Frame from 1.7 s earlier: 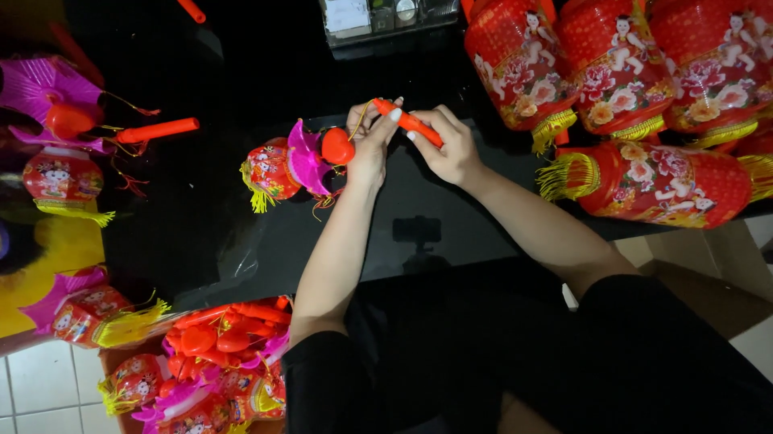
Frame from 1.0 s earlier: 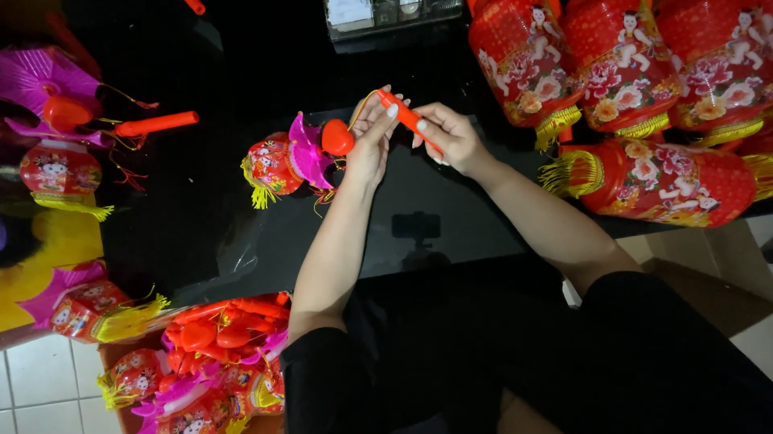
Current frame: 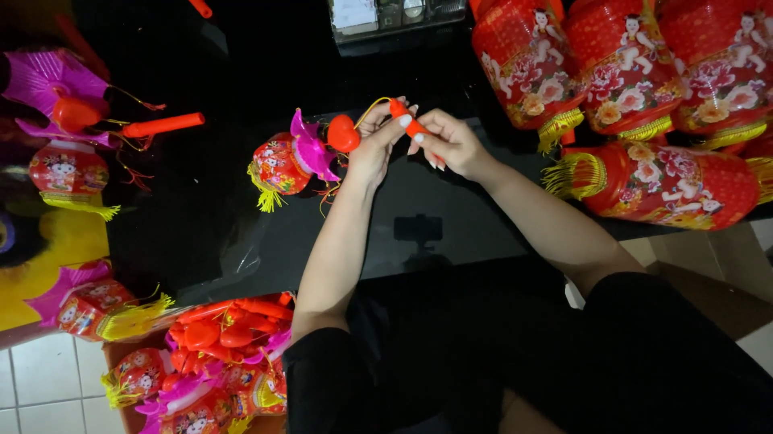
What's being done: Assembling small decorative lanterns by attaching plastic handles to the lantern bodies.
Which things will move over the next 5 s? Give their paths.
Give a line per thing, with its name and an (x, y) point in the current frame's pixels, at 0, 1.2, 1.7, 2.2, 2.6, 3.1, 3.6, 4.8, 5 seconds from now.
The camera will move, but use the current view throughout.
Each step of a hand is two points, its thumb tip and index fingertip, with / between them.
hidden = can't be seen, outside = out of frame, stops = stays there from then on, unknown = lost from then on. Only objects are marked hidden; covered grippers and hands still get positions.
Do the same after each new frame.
orange-red plastic tube handle: (417, 130) (418, 132) (421, 130) (427, 136) (430, 140) (429, 140) stops
right hand: (418, 136)/(413, 129) (425, 123)/(412, 124) (418, 138)/(418, 129) (428, 119)/(421, 140) (423, 128)/(418, 143) (424, 139)/(420, 139) (430, 124)/(417, 139) (425, 128)/(417, 126) (418, 139)/(417, 133)

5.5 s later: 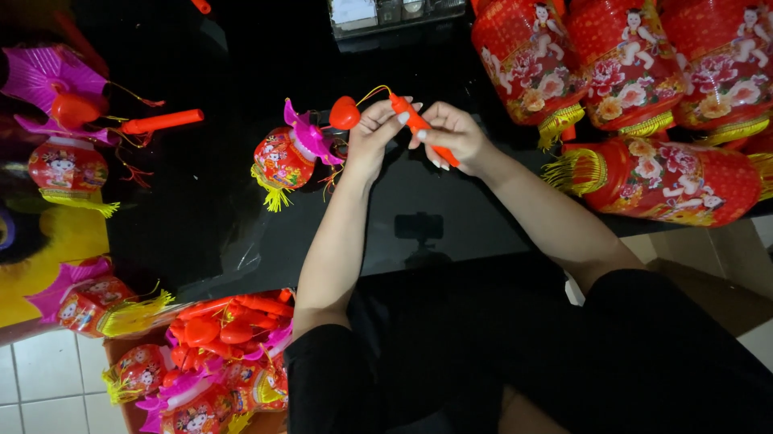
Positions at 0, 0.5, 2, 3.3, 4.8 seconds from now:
right hand: (419, 132)/(419, 126) (432, 116)/(421, 130) (418, 137)/(422, 118) (425, 123)/(418, 113) (428, 119)/(420, 115)

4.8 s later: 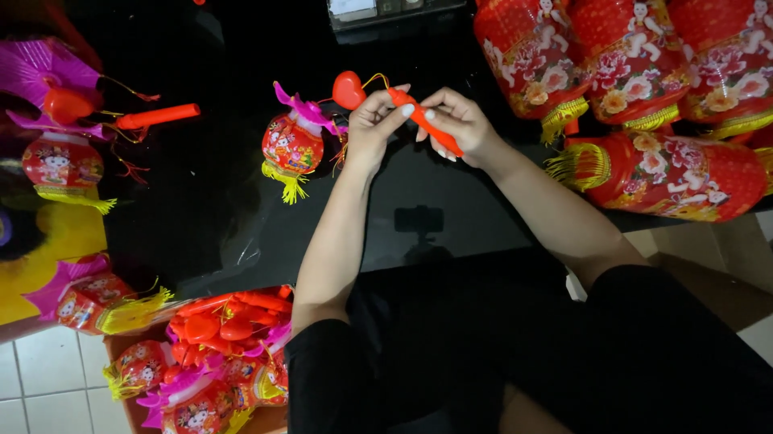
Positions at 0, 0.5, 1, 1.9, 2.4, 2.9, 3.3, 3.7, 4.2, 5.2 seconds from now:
small round red lantern with magenta roof: (294, 141) (294, 141) (294, 141) (294, 141) (358, 120) (367, 142) (391, 161) (391, 161) (419, 182) (411, 187)
orange-red plastic tube handle: (426, 122) (423, 122) (429, 130) (442, 129) (467, 116) (463, 117) (464, 116) (462, 121) (465, 163) (468, 161)
left hand: (411, 109)/(404, 90) (416, 113)/(408, 92) (419, 117)/(413, 93) (425, 117)/(420, 88) (394, 122)/(344, 62) (377, 139)/(343, 111) (374, 151)/(366, 128) (370, 154)/(368, 130) (410, 188)/(404, 165) (415, 205)/(403, 173)
right hand: (428, 113)/(420, 109) (419, 132)/(423, 117) (423, 132)/(422, 122) (441, 110)/(427, 121) (466, 99)/(443, 101) (466, 101)/(452, 119) (468, 98)/(448, 109) (465, 104)/(447, 115) (459, 146)/(451, 151) (468, 169)/(457, 154)

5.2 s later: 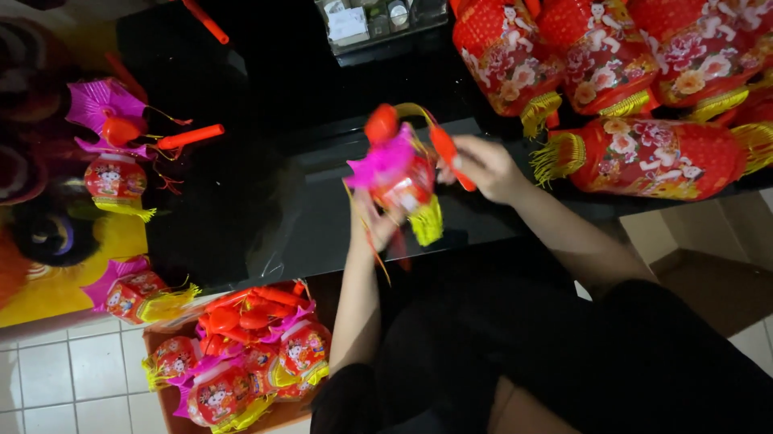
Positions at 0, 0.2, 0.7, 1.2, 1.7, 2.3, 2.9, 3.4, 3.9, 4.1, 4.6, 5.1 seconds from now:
small round red lantern with magenta roof: (401, 181) (359, 175) (315, 165) stops
orange-red plastic tube handle: (451, 156) (446, 148) (441, 132) (420, 118) (425, 125) (436, 128) (443, 129) (428, 132) (430, 128) (425, 127) (399, 155) (394, 117)
blue and white battery: hidden hidden hidden hidden hidden hidden hidden hidden hidden (397, 116) (389, 128) (393, 139)
left hand: (406, 198)/(395, 170) (362, 171)/(340, 166) (452, 159)/(436, 179) (415, 115)/(419, 102) (409, 123)/(415, 107) (410, 127)/(415, 111) (419, 124)/(421, 119) (404, 107)/(410, 120) (403, 106)/(408, 118) (383, 98)/(396, 109) (376, 107)/(395, 111) (385, 107)/(406, 105)
right hand: (450, 162)/(440, 150) (440, 127)/(433, 146) (453, 123)/(433, 115) (446, 126)/(441, 122) (461, 126)/(457, 144) (459, 136)/(458, 158) (465, 129)/(467, 142) (444, 146)/(444, 131) (445, 136)/(450, 127) (443, 141)/(444, 136) (403, 165)/(394, 164) (382, 108)/(383, 97)

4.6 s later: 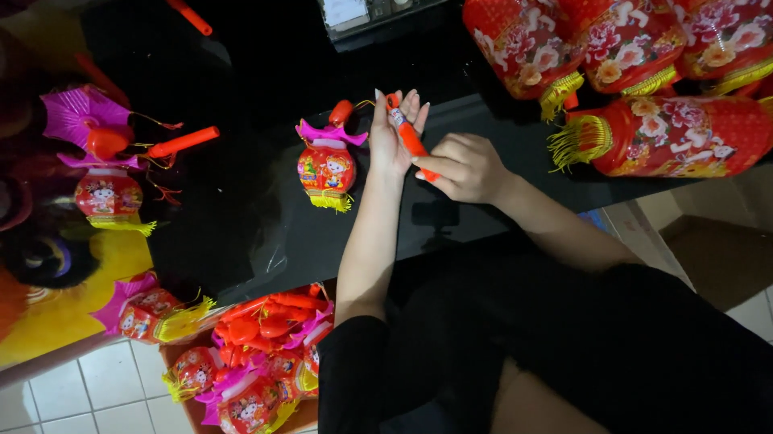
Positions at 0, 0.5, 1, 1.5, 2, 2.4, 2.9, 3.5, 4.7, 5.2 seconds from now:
orange-red plastic tube handle: (417, 151) (407, 109) (425, 112) (415, 119) (430, 89) (440, 119) (430, 109) stops
blue and white battery: (396, 117) (399, 126) (402, 127) (408, 106) (415, 84) (411, 92) stops
blue and white battery: hidden hidden (410, 119) (416, 100) (423, 77) (418, 90) stops
left hand: (378, 94)/(400, 97) (389, 94)/(412, 89) (389, 96)/(409, 95) (378, 89)/(388, 80) (399, 93)/(402, 86) (403, 96)/(405, 90) (389, 97)/(389, 90) (406, 103)/(399, 85) (408, 112)/(395, 88) (411, 115)/(402, 91)
right hand: (422, 161)/(412, 160) (394, 99)/(395, 88) (410, 127)/(411, 89) (413, 128)/(408, 101) (420, 90)/(418, 55) (437, 134)/(442, 116) (437, 119)/(436, 108) (453, 105)/(449, 102) (440, 120)/(438, 119) (443, 106)/(461, 134)

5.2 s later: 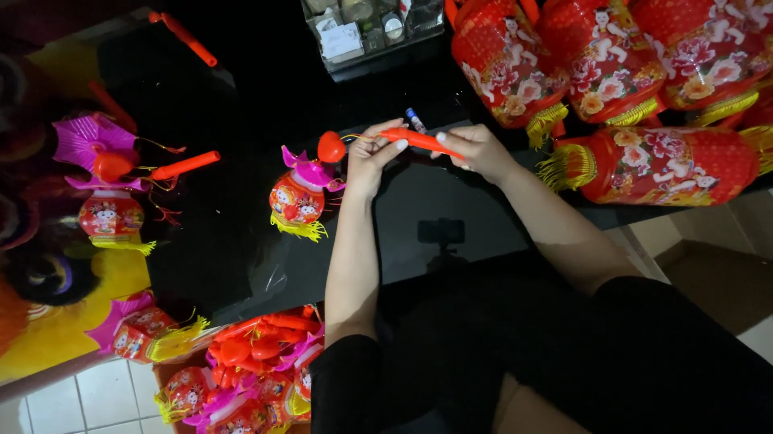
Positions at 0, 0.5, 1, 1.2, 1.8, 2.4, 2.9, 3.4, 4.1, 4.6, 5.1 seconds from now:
small round red lantern with magenta roof: (298, 198) (298, 198) (298, 198) (298, 198) (298, 198) (298, 198) (305, 276) outside outside hidden hidden
orange-red plastic tube handle: (424, 141) (429, 144) (430, 141) (421, 143) (426, 141) (410, 150) (400, 183) (270, 357) (252, 332) (293, 321) (293, 321)
small hexagonal red lantern with magenta roof: (143, 333) (143, 333) (143, 333) (143, 333) (143, 333) (143, 333) hidden hidden hidden (124, 315) (84, 303)
left hand: (407, 143)/(399, 121) (414, 148)/(405, 118) (409, 142)/(395, 113) (405, 141)/(392, 113) (409, 144)/(397, 119) (408, 159)/(392, 141) (363, 255)/(332, 244) (270, 374)/(209, 415) (253, 377)/(170, 405) (153, 288)/(134, 319) (130, 289)/(46, 315)
right hand: (436, 137)/(453, 163) (442, 143)/(440, 154) (434, 152)/(436, 140) (433, 147)/(428, 148) (424, 152)/(427, 138) (418, 166)/(415, 147) (405, 197)/(386, 186) (263, 367)/(234, 378) (279, 343)/(252, 322) (330, 247)/(317, 243) (339, 220)/(330, 213)

